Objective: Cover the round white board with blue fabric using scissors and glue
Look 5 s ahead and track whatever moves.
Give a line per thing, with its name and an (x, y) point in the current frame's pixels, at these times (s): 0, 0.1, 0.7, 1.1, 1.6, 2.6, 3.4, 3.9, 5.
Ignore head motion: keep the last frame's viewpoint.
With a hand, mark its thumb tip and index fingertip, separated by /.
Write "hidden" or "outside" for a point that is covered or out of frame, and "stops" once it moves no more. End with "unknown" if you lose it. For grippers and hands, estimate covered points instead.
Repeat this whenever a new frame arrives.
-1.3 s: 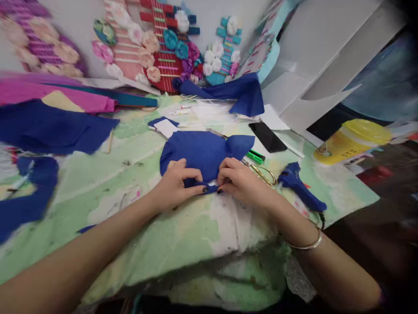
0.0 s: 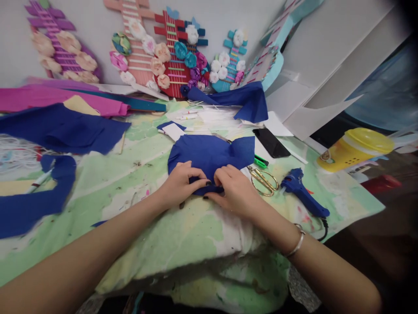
round board covered in blue fabric: (205, 160) (205, 161) (204, 160) (204, 160) (204, 160) (205, 159) (203, 156) (203, 161) (177, 152)
left hand: (209, 178)/(206, 186) (207, 175)/(206, 184) (198, 194)/(203, 180) (200, 190)/(203, 180) (201, 185)/(204, 177) (203, 190)/(203, 184) (195, 174)/(196, 179) (178, 173)/(187, 158) (183, 164)/(185, 150)
right hand: (208, 194)/(217, 188) (208, 193)/(215, 188) (207, 192)/(210, 194) (209, 190)/(212, 196) (210, 188)/(213, 194) (213, 181)/(216, 190) (218, 197)/(203, 194) (243, 182)/(232, 185) (298, 193)/(305, 186)

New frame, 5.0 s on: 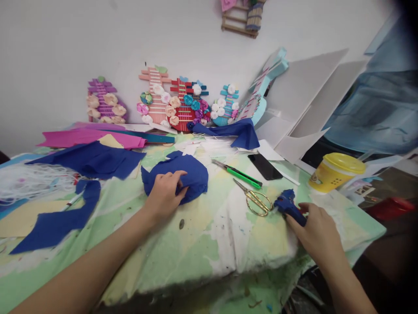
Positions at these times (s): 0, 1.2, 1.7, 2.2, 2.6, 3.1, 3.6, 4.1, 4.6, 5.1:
round board covered in blue fabric: (181, 176) (182, 174) (180, 174) (182, 171) (188, 158) (198, 160) stops
gold scissors: (255, 199) (249, 195) (250, 198) (234, 174) (227, 182) (232, 186) stops
blue glue gun: (291, 208) (312, 216) stops
left hand: (185, 186)/(187, 174) (183, 174)/(173, 161) (178, 168)/(155, 154) (174, 166)/(168, 157) (179, 155)/(176, 152) (189, 159)/(186, 155) stops
right hand: (290, 213)/(297, 206) (251, 199)/(250, 201) (252, 201)/(255, 194) (229, 179)/(231, 177) (218, 177)/(223, 184) (223, 179)/(226, 186) (224, 178)/(224, 185) (224, 179)/(226, 186) (224, 179)/(224, 184) (224, 178)/(226, 188)

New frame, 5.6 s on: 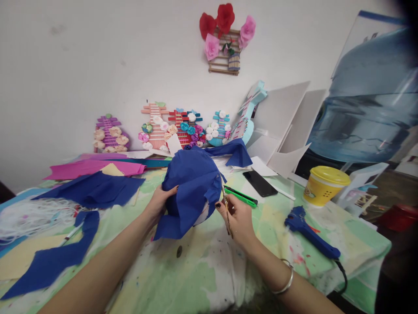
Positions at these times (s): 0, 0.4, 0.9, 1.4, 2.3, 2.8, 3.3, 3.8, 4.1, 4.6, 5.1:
round board covered in blue fabric: (191, 183) (192, 183) (194, 186) (194, 186) (180, 221) (177, 219) (179, 218) stops
gold scissors: (227, 206) (227, 205) (227, 207) (227, 207) (220, 209) (226, 229) (223, 227) (220, 222) (217, 221) (219, 222) (223, 227)
left hand: (184, 185)/(180, 180) (185, 186)/(181, 181) (185, 187)/(182, 182) (185, 187)/(182, 183) (168, 193)/(166, 185) (196, 251)/(188, 248) (186, 249)/(190, 252) (200, 246)/(201, 243) (199, 242)/(198, 248) (198, 241)/(198, 249) (196, 241)/(195, 248)
right hand: (217, 202)/(226, 212) (217, 203)/(227, 212) (217, 202)/(226, 211) (216, 201)/(223, 209) (210, 214)/(215, 211) (235, 229)/(222, 225) (230, 224)/(218, 222) (224, 217)/(213, 221) (221, 216)/(212, 221) (223, 219)/(214, 220) (230, 224)/(218, 225)

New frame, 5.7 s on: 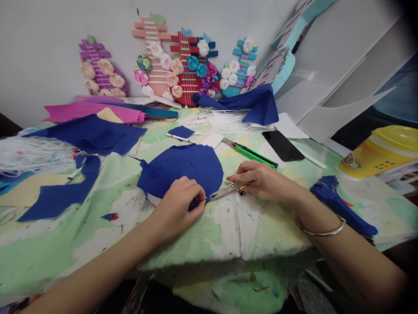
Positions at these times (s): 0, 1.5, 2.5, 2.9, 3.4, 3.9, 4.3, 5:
gold scissors: (233, 187) (229, 191) (225, 194) (226, 195) (221, 196) (219, 199) (217, 199) (211, 203)
left hand: (202, 199)/(202, 205) (200, 198)/(205, 200) (196, 199)/(204, 199) (196, 199)/(203, 198) (201, 206)/(202, 198) (190, 200)/(193, 202) stops
right hand: (243, 185)/(228, 184) (236, 190)/(223, 187) (232, 195)/(220, 192) (231, 195)/(219, 192) (228, 196)/(215, 193) (226, 202)/(213, 195) (224, 200)/(210, 194) (222, 205)/(219, 205)

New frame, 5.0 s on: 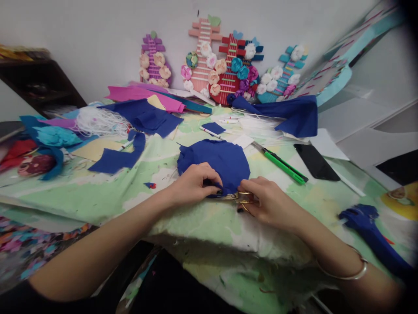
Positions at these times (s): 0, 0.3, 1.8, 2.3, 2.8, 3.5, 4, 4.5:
gold scissors: (236, 197) (232, 197) (237, 205) (228, 200) (229, 201) (242, 199) (236, 198) (235, 198)
small blue fabric scrap: hidden hidden hidden hidden (196, 170) (164, 161) (143, 155) (143, 155)
left hand: (218, 188)/(222, 192) (218, 188)/(222, 190) (209, 187)/(210, 189) (209, 188)/(211, 190) (207, 177)/(204, 177) (161, 169)/(163, 151) (192, 184)/(197, 161) (193, 184)/(198, 161)
right hand: (246, 201)/(244, 200) (242, 204)/(240, 202) (249, 214)/(249, 212) (237, 208)/(234, 206) (239, 208)/(237, 207) (251, 209)/(248, 205) (241, 205)/(241, 204) (240, 205)/(241, 206)

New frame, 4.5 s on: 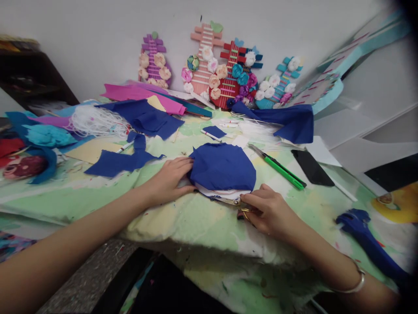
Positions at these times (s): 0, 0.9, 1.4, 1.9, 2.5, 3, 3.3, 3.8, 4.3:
round board covered in blue fabric: (223, 170) (223, 169) (222, 169) (227, 167) (225, 170) (225, 170) (225, 170) (225, 170) (228, 161)
gold scissors: (239, 203) (234, 203) (239, 197) (248, 203) (259, 194) (260, 193) (256, 198) (258, 204) (261, 196)
left hand: (196, 189)/(201, 166) (198, 188)/(201, 167) (198, 187)/(200, 160) (223, 195)/(232, 195) (212, 197)/(215, 198) (188, 181)/(192, 184) (180, 149)/(174, 148) (212, 151)/(200, 151) (214, 141)/(206, 142)
right hand: (245, 210)/(245, 212) (237, 208)/(239, 210) (243, 206)/(243, 203) (250, 214)/(255, 209) (262, 203)/(259, 198) (262, 203)/(258, 196) (266, 207)/(251, 192) (270, 212)/(253, 204) (265, 204)/(255, 187)

